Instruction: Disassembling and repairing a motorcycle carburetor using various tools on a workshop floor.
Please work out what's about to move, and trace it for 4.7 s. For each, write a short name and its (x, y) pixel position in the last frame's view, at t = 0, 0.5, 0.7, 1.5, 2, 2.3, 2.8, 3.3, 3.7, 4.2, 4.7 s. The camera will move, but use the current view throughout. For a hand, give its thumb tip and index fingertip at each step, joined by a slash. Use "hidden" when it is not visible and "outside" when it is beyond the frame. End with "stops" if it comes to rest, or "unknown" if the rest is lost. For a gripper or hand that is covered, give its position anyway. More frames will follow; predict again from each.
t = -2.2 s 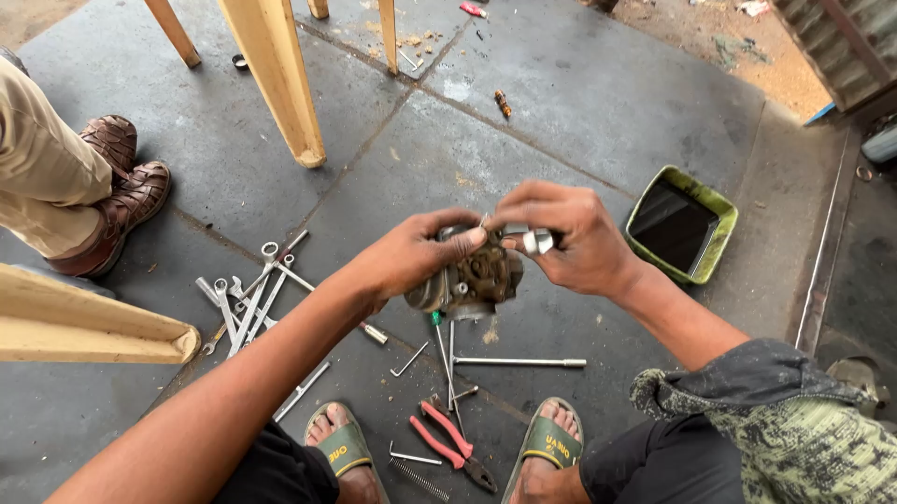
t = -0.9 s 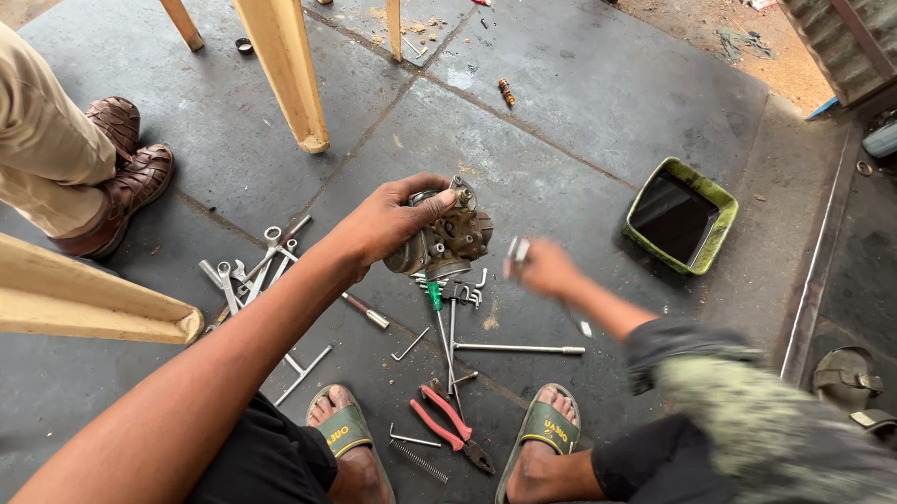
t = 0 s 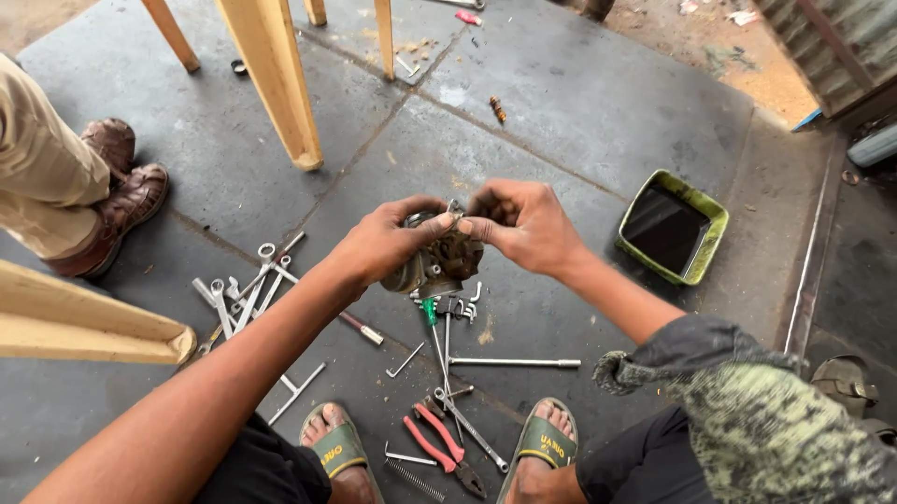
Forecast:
metal motorcycle carburetor: (437, 255) (444, 255) (444, 255) (441, 259) (441, 266) (440, 266) (439, 263) (419, 263) (425, 263) (442, 266) (449, 266)
small metal nut: hidden hidden hidden hidden hidden hidden (504, 217) (477, 313) (459, 379) stops
left hand: (449, 222)/(443, 211) (455, 222)/(450, 210) (456, 222)/(450, 209) (458, 224)/(454, 215) (460, 231)/(458, 226) (460, 230)/(458, 229) (458, 229)/(456, 225) (431, 226)/(432, 220) (436, 226)/(437, 220) (457, 222)/(453, 220) (468, 223)/(442, 230)
right hand: (462, 222)/(469, 213) (465, 229)/(463, 212) (472, 228)/(465, 214) (476, 232)/(470, 212) (479, 243)/(470, 221) (482, 247)/(472, 223) (505, 212)/(493, 214) (482, 400)/(476, 388) (491, 308)/(483, 301) (472, 264)/(460, 228) (496, 260)/(474, 234)

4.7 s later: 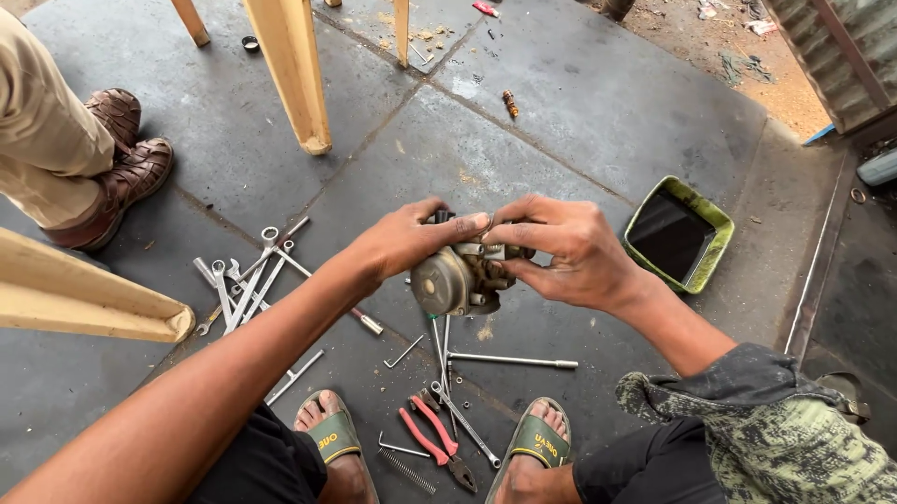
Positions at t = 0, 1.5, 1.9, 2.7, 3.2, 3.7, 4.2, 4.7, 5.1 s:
metal motorcycle carburetor: (458, 267) (450, 231) (451, 234) (475, 212) (472, 210) (478, 205) (472, 208) (464, 214) (453, 249)
left hand: (480, 226)/(450, 230) (480, 196)/(434, 179) (481, 195)/(436, 181) (494, 255)/(479, 192) (490, 246)/(473, 193) (492, 247)/(478, 198) (496, 248)/(474, 198) (482, 238)/(460, 188) (463, 209)/(454, 200)
right hand: (508, 264)/(488, 237) (503, 228)/(508, 194) (504, 229)/(507, 195) (535, 243)/(541, 197) (558, 228)/(535, 203) (554, 206)/(533, 245) (553, 206)/(534, 257) (539, 198)/(524, 262) (521, 189)/(523, 260)

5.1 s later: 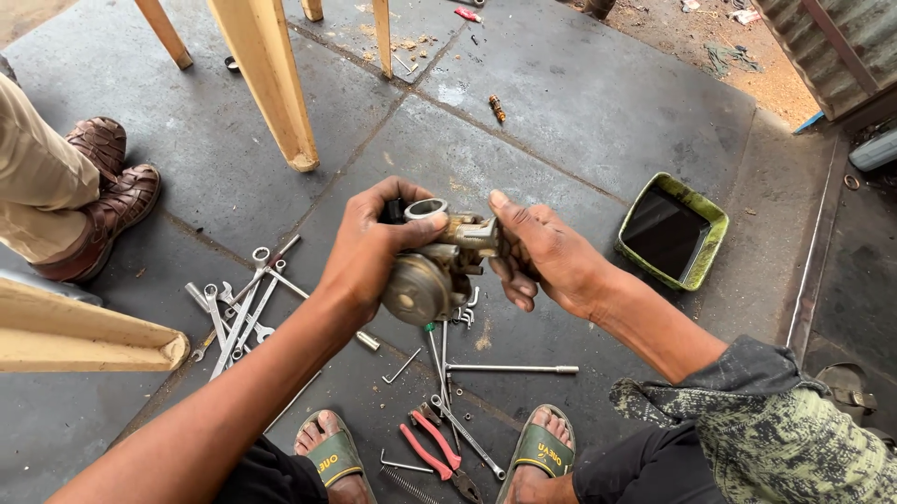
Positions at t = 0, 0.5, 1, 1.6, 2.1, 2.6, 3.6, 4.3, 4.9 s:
metal motorcycle carburetor: (433, 260) (440, 272) (437, 273) (456, 246) (467, 244) (463, 243) (444, 284) (442, 292) (438, 302)
left hand: (441, 219)/(433, 210) (447, 229)/(442, 223) (454, 231)/(447, 225) (468, 272)/(445, 219) (488, 292)/(460, 224) (486, 287)/(453, 224) (464, 232)/(456, 240) (458, 231)/(461, 267) (462, 279)/(458, 267)
right hand: (499, 197)/(506, 269) (499, 222)/(520, 295) (486, 255)/(493, 237) (505, 285)/(533, 228) (518, 300)/(553, 255) (513, 283)/(535, 257) (489, 255)/(538, 278) (484, 254)/(516, 293) (477, 287)/(504, 315)

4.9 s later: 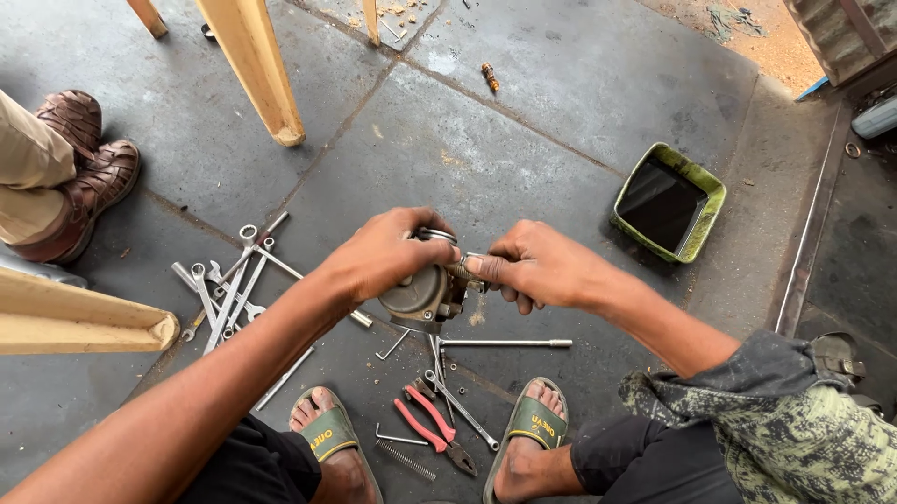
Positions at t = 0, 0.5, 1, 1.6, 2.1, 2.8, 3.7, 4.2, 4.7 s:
metal motorcycle carburetor: (426, 280) (420, 294) (435, 299) (440, 258) (446, 221) (456, 216) (463, 217) (453, 218) (447, 210)
left hand: (450, 256)/(447, 244) (444, 300)/(462, 258) (456, 319)/(479, 268) (470, 286)/(461, 200) (480, 282)/(435, 156) (491, 288)/(475, 236) (488, 284)/(459, 218) (488, 272)/(440, 182) (490, 267)/(441, 139)
right hand: (466, 264)/(494, 293) (474, 319)/(528, 303) (469, 320)/(505, 309) (513, 253)/(489, 240) (496, 288)/(524, 213) (501, 299)/(533, 235) (535, 240)/(513, 241) (537, 223)/(525, 274) (513, 192)/(509, 272)

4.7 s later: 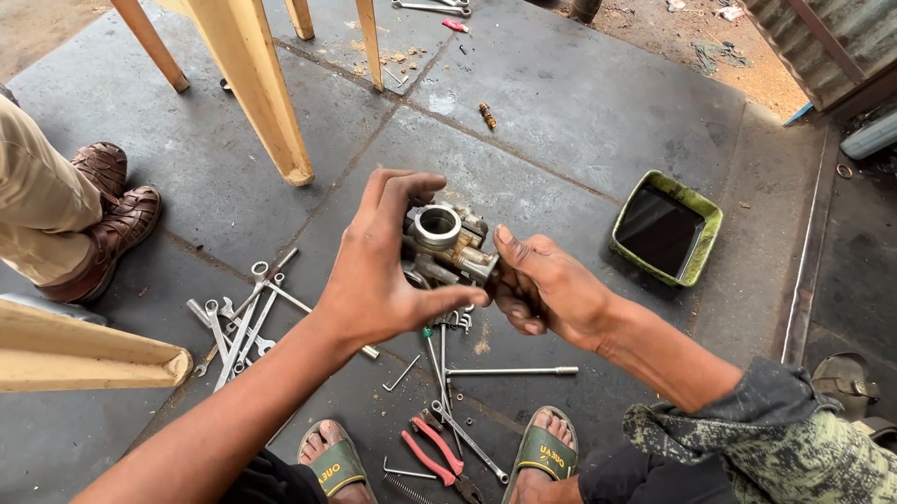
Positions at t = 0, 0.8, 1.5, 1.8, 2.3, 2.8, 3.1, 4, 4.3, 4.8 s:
metal motorcycle carburetor: (444, 245) (432, 289) (441, 291) (442, 290) (439, 288) (434, 285) (433, 284) (433, 282) (433, 271) (447, 309)
left hand: (485, 298)/(437, 182) (462, 264)/(439, 232) (449, 231)/(461, 238) (448, 240)/(465, 236) (447, 234)/(457, 241) (441, 228)/(453, 243) (433, 201)/(462, 239) (436, 220)/(431, 225) (432, 216)/(409, 201) (399, 225)/(464, 250)
right hand: (506, 226)/(506, 301) (493, 234)/(513, 307) (462, 232)/(449, 232) (459, 224)/(447, 237) (470, 248)/(446, 234) (468, 250)/(451, 233) (453, 280)/(453, 224) (460, 264)/(467, 231) (472, 266)/(476, 222) (475, 304)/(463, 258)

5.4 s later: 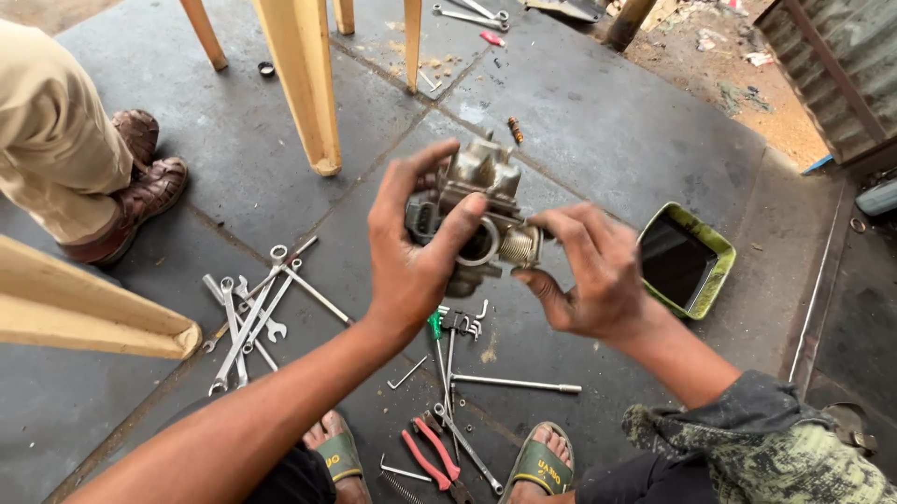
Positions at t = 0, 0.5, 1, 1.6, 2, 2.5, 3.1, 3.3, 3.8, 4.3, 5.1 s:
metal motorcycle carburetor: (469, 217) (469, 213) (479, 222) (471, 221) (468, 240) (466, 242) (475, 248) (479, 246) (481, 248) (478, 268) (484, 263)
left hand: (478, 203)/(451, 149) (481, 195)/(455, 148) (491, 206)/(469, 154) (461, 184)/(451, 155) (458, 180)/(464, 180) (451, 178)/(459, 185) (470, 178)/(451, 189) (512, 223)/(471, 191) (517, 256)/(475, 197) (508, 249)/(467, 209) (525, 274)/(483, 209)
right hand: (510, 273)/(537, 224) (527, 265)/(514, 259) (554, 246)/(531, 276) (571, 245)/(530, 234) (506, 286)/(543, 243) (515, 288)/(524, 240) (517, 277)/(531, 223) (516, 264)/(547, 233) (523, 264)/(556, 243) (517, 258)/(549, 242) (523, 263)/(539, 234)

